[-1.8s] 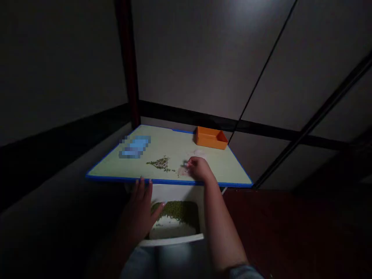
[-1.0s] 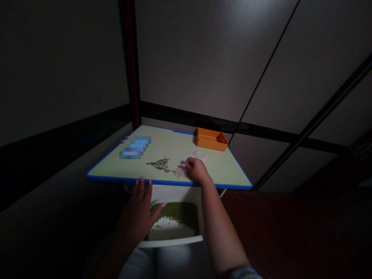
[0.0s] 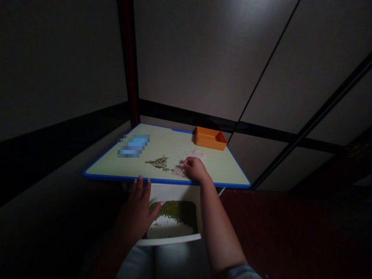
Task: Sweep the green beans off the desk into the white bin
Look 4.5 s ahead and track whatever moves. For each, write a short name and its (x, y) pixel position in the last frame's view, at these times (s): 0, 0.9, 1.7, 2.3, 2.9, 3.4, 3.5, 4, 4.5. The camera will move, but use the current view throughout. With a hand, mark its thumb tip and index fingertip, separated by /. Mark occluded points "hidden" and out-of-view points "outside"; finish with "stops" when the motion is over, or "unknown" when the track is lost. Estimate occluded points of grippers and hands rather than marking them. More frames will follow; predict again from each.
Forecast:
small translucent pink scraper: (179, 169) (185, 163) (180, 167) (190, 162) (182, 160) (176, 163) (176, 165) (178, 166) (178, 169)
right hand: (183, 165)/(184, 168) (191, 160)/(191, 162) (183, 162)/(185, 164) (195, 159)/(196, 161) (187, 156)/(188, 158) (180, 159)/(180, 161) (180, 159)/(180, 162) (183, 161)/(182, 164) (183, 164)/(182, 166)

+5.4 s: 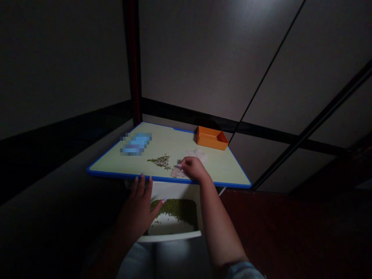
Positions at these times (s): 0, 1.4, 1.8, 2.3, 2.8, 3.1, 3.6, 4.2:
small translucent pink scraper: (177, 171) (184, 164) (191, 161) (186, 161) (184, 158) (162, 164) (169, 160) (187, 156)
right hand: (180, 166)/(181, 168) (190, 161)/(191, 163) (196, 159)/(197, 162) (193, 158)/(193, 160) (190, 153)/(191, 156) (167, 159)/(169, 161) (173, 157)/(175, 158) (192, 152)/(193, 155)

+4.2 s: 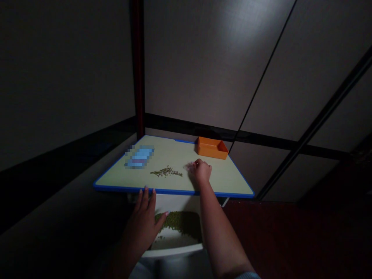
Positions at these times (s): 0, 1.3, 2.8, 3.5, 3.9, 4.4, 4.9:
small translucent pink scraper: (189, 167) (187, 173) (186, 174) (186, 168) (182, 171) (186, 175) (187, 175)
right hand: (194, 163)/(194, 165) (193, 167)/(192, 169) (192, 169)/(192, 172) (191, 162)/(191, 164) (185, 166)/(185, 167) (191, 169)/(190, 172) (191, 170)/(191, 172)

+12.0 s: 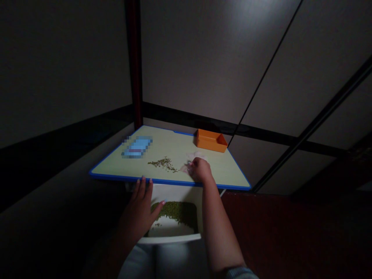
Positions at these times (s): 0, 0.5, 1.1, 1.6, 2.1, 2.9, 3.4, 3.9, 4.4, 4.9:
small translucent pink scraper: (185, 167) (185, 167) (190, 161) (174, 163) (182, 165) (182, 169) (181, 171) (176, 172) (180, 170) (178, 168)
right hand: (191, 164)/(192, 166) (190, 163)/(191, 165) (193, 158)/(195, 160) (178, 158)/(178, 159) (187, 161)/(186, 162) (186, 165)/(186, 167) (186, 166)/(185, 169) (180, 167)/(181, 170) (184, 165)/(184, 168) (182, 164)/(183, 166)

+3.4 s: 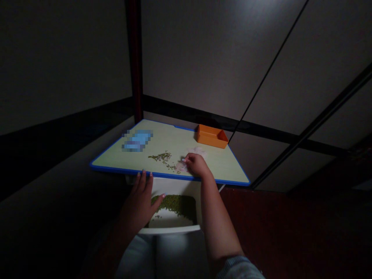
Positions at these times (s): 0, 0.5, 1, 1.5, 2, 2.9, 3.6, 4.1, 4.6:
small translucent pink scraper: (181, 166) (176, 167) (179, 164) (178, 163) (177, 163) (172, 167) (174, 161) (185, 160) (184, 156)
right hand: (185, 161)/(185, 163) (180, 162)/(181, 165) (184, 160)/(184, 163) (182, 159)/(183, 161) (181, 159)/(182, 162) (174, 162)/(175, 164) (179, 158)/(179, 160) (190, 155)/(190, 157) (190, 151)/(191, 154)

